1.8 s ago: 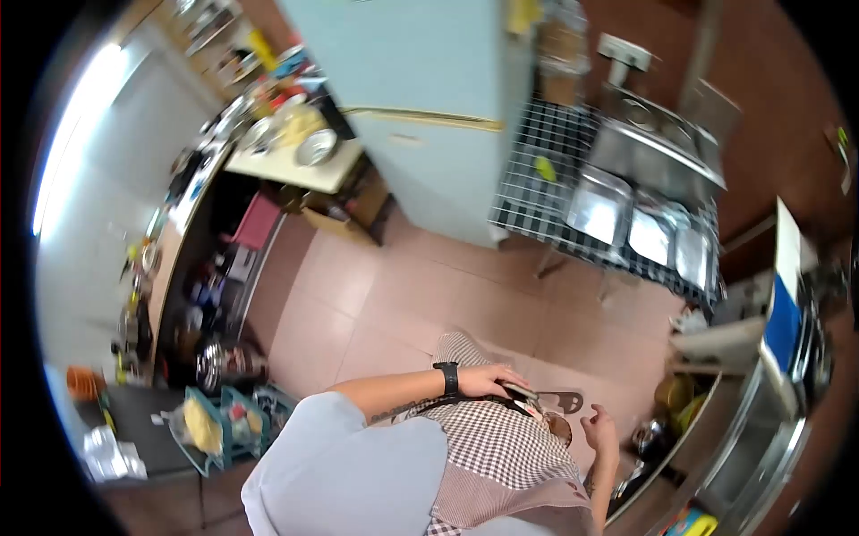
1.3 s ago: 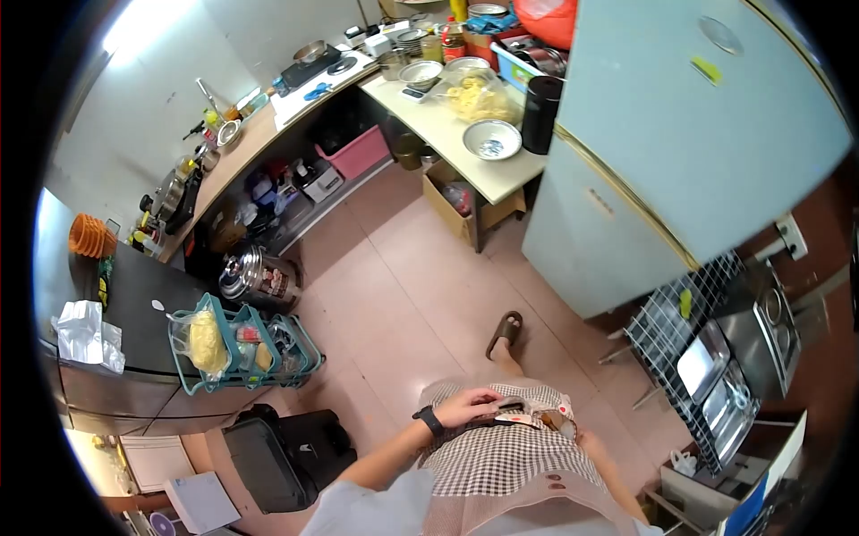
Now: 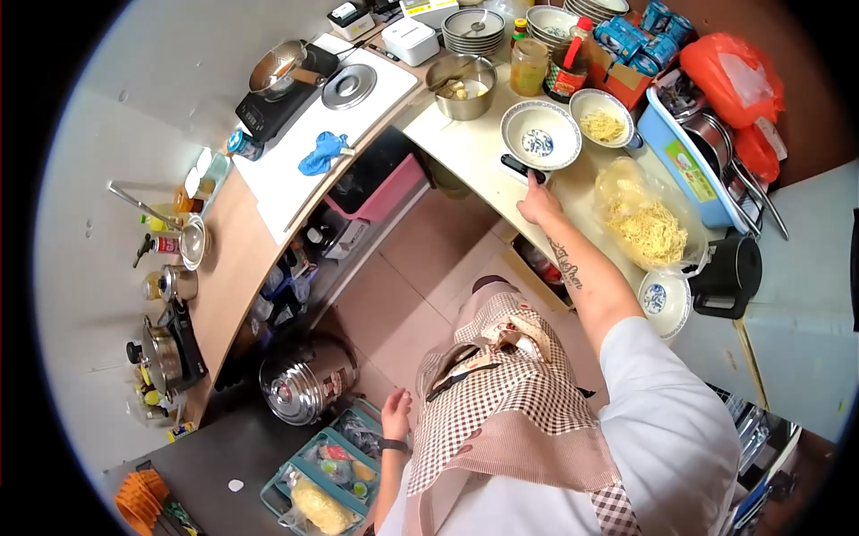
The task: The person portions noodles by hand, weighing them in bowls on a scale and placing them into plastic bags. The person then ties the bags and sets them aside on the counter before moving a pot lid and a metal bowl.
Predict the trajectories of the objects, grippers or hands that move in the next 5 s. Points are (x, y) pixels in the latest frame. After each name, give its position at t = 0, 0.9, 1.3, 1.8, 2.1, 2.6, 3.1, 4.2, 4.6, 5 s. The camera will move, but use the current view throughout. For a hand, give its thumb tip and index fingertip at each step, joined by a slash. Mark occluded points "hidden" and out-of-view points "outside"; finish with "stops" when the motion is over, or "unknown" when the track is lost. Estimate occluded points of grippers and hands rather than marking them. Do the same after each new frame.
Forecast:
portion of yellow noodles: (650, 232) (650, 232) (650, 232) (650, 232) (650, 232) (650, 232) (663, 229) (640, 97) (539, 130) (539, 130)
left hand: (405, 394)/(405, 389) (478, 171)/(483, 167) (496, 141)/(502, 137) (617, 226)/(623, 223) (674, 238)/(674, 226) (660, 212)/(658, 214) (684, 216)/(692, 212) (533, 181)/(533, 172) (507, 158)/(512, 149) (471, 166)/(476, 167)
right hand: (521, 205)/(534, 172) (536, 175)/(543, 174) (539, 175)/(550, 170) (679, 238)/(678, 248) (689, 234)/(682, 238) (691, 237)/(683, 236) (674, 229)/(689, 221) (651, 84)/(662, 75) (560, 127)/(567, 115) (572, 181)/(577, 188)

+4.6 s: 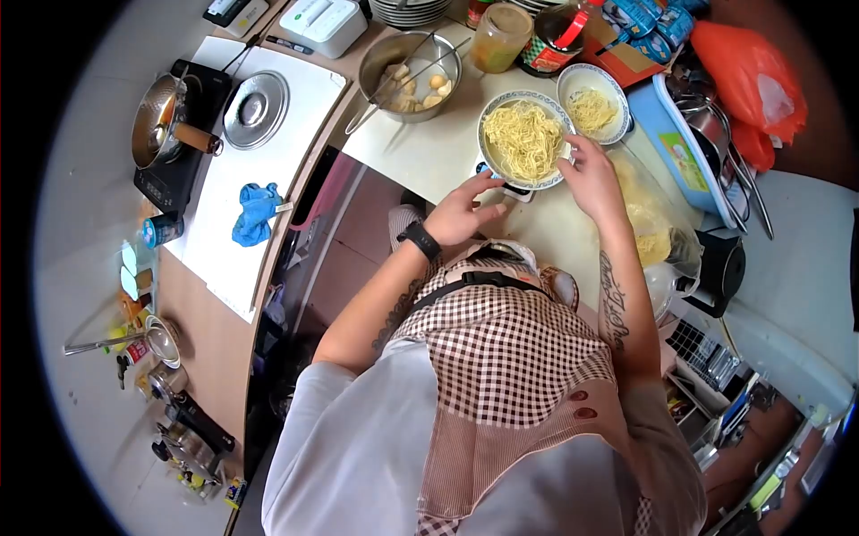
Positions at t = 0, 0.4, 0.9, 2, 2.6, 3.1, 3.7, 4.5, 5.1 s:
large clear plastic bag of noodles: (644, 217) (644, 217) (644, 217) (650, 215) (680, 207) (676, 209) (663, 201) stops
portion of yellow noodles: (523, 138) (523, 138) (523, 138) (523, 138) (523, 138) (523, 138) (520, 136) (544, 156) (536, 160)
small tuft of yellow noodles: hidden hidden hidden hidden hidden hidden hidden (591, 108) (610, 117)
left hand: (499, 207)/(500, 182) (452, 213)/(455, 205) (465, 204)/(466, 197) (642, 214)/(648, 184) (687, 201)/(701, 190) (653, 214)/(664, 196) (525, 224)/(522, 217) (565, 139)/(563, 123) (561, 146)/(558, 142)
right hand: (564, 158)/(570, 135) (578, 228)/(579, 226) (577, 246)/(581, 240) (675, 252)/(674, 255) (685, 234)/(684, 235) (693, 247)/(694, 239) (562, 137)/(566, 132) (592, 107)/(589, 115) (643, 102)/(628, 96)

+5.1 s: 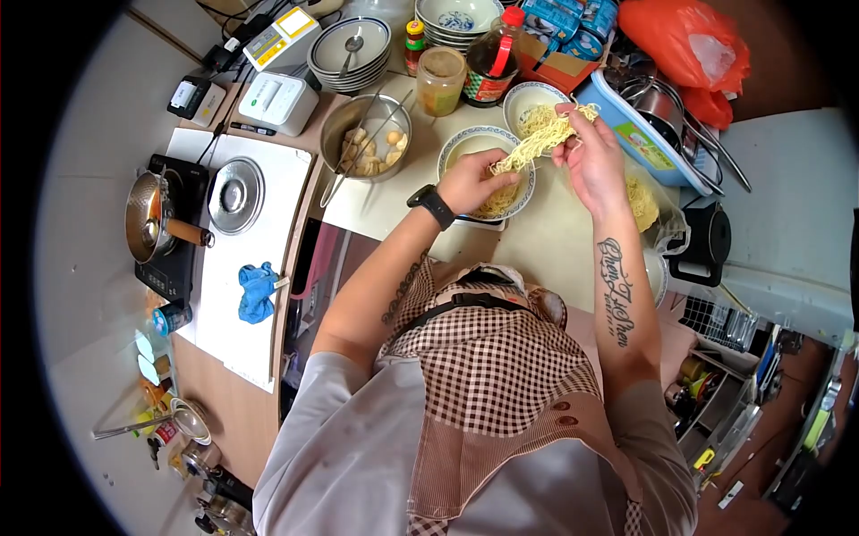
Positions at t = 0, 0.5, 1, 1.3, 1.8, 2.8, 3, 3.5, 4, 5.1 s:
small clear plastic bag: hidden hidden hidden hidden hidden (719, 55) (710, 52) (655, 114) (529, 214) (536, 249)
portion of yellow noodles: (497, 192) (496, 182) (482, 173) stops
small tuft of yellow noodles: (550, 134) (680, 106) (779, 239) (713, 283) (631, 280) stops
left hand: (514, 174)/(511, 170) (485, 181)/(498, 163) (454, 171)/(456, 148) (442, 186)/(440, 171) (457, 211)/(458, 199) (447, 263)/(443, 255) (426, 274)/(421, 269) (547, 207)/(538, 171) (484, 175)/(483, 173) (520, 244)/(522, 214)
right hand: (573, 111)/(559, 110) (735, 113)/(707, 83) (831, 267)/(827, 241) (749, 290)/(741, 266) (653, 303)/(658, 305) (717, 60)/(723, 58) (719, 43)/(724, 48) (669, 182)/(662, 166) (591, 282)/(596, 279) (576, 261)/(576, 257)

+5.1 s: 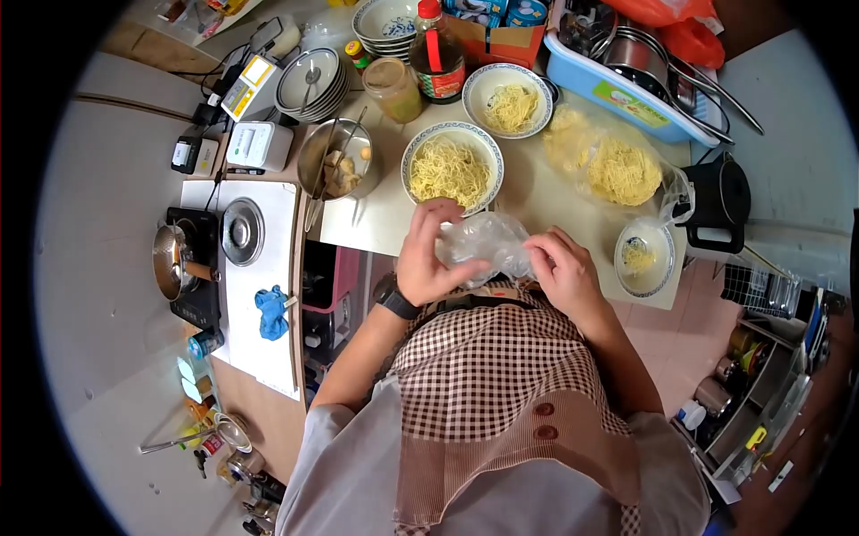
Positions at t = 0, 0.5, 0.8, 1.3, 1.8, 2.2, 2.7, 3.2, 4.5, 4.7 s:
small clear plastic bag: (483, 244) (493, 243) (490, 250) (475, 254) (474, 248) (487, 244) (517, 233) (533, 227) (546, 249) (551, 243)
portion of yellow noodles: (448, 172) (448, 172) (448, 172) (448, 172) (437, 180) (471, 185) (518, 234) (533, 227) (539, 254) (543, 244)
left hand: (464, 241)/(459, 211) (467, 228)/(477, 228) (457, 257)/(452, 252) (454, 261)/(447, 250) (459, 256)/(455, 256) (458, 247)/(455, 254) (496, 253)/(495, 258) (520, 238)/(523, 224) (556, 232)/(555, 228) (559, 250)/(564, 225)
right hand: (536, 249)/(534, 245) (513, 256)/(508, 240) (505, 260)/(505, 234) (471, 225)/(473, 200) (437, 191)/(436, 157) (467, 188)/(454, 166) (516, 228)/(509, 225) (565, 234)/(576, 222) (572, 224)/(555, 214) (576, 225)/(561, 233)

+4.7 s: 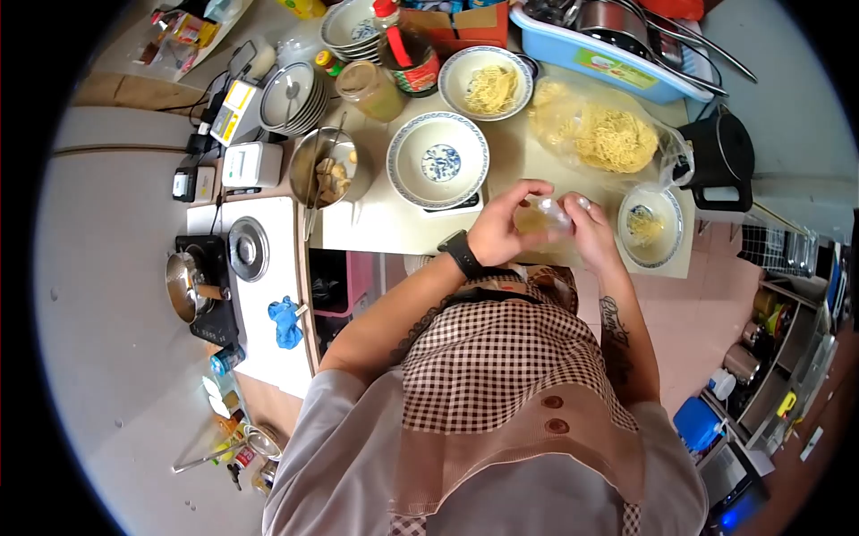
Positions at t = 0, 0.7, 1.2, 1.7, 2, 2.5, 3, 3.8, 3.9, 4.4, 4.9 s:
small clear plastic bag: (542, 221) (532, 252) (535, 249) (540, 244) (539, 234) (513, 275) (402, 259) (285, 421) (298, 428) (309, 438) (309, 438)
portion of yellow noodles: (534, 222) (526, 256) (533, 256) (537, 247) (536, 239) (508, 275) (403, 258) (282, 422) (295, 428) (309, 438) (309, 438)
left hand: (549, 226)/(552, 200) (547, 229)/(547, 236) (546, 202)/(551, 219) (562, 205)/(561, 224) (539, 178)/(542, 183) (530, 250)/(541, 238) (385, 267)/(383, 252) (286, 423)/(288, 428) (296, 431)/(295, 439) (284, 379)/(274, 381) (334, 279)/(334, 273)
right hand: (567, 199)/(553, 209) (571, 220)/(560, 223) (561, 228)/(558, 222) (562, 220)/(570, 225) (569, 245)/(578, 247) (527, 296)/(535, 290) (466, 254)/(468, 245) (458, 252)/(460, 244) (453, 252)/(455, 245) (448, 257)/(452, 251) (541, 189)/(542, 180)

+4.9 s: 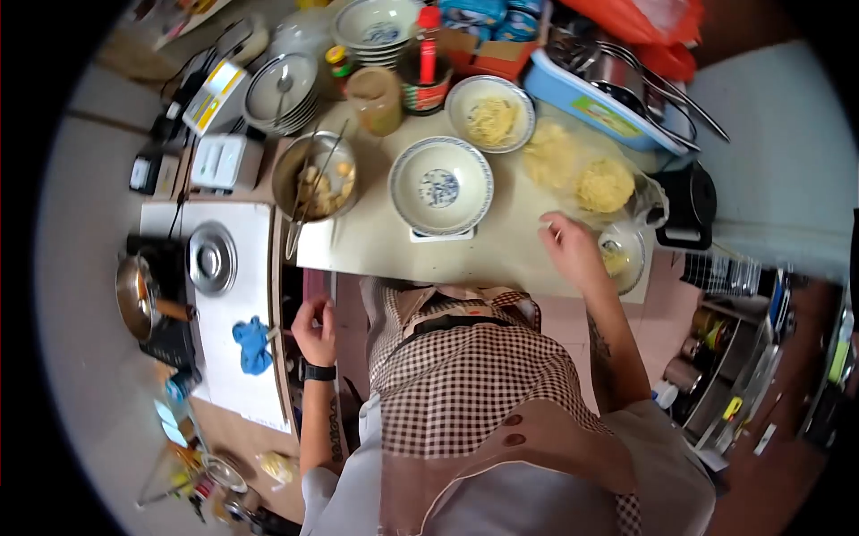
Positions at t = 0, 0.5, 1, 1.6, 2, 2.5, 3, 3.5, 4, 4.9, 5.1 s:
large clear plastic bag of noodles: (585, 174) (585, 174) (585, 174) (585, 174) (585, 174) (591, 177) (580, 168) (575, 166) (570, 167) (608, 190) (608, 190)
handful of yellow noodles: (604, 185) (592, 179) (682, 196) (626, 258) (625, 258) (625, 258) (625, 258) (625, 258) (625, 258) (625, 258) hidden
large bunch of yellow noodles: hidden hidden hidden (600, 183) (604, 180) (610, 164) (589, 172) (587, 178) (674, 193) (632, 132) (454, 180)
left hand: (325, 304)/(325, 298) (447, 276)/(450, 270) (460, 268)/(462, 262) (459, 269)/(462, 263) (565, 268)/(572, 264) (614, 191)/(601, 174) (572, 157)/(572, 152) (542, 141)/(541, 139) (547, 152)/(539, 153) (575, 270)/(571, 252) (485, 283)/(485, 268)
right hand: (548, 229)/(548, 220) (600, 189)/(609, 171) (693, 213)/(690, 196) (637, 262)/(643, 256) (581, 168)/(594, 156) (629, 167)/(628, 158) (625, 173)/(619, 166) (626, 197)/(621, 179) (711, 210)/(723, 195) (653, 155)/(637, 115) (469, 174)/(468, 149)

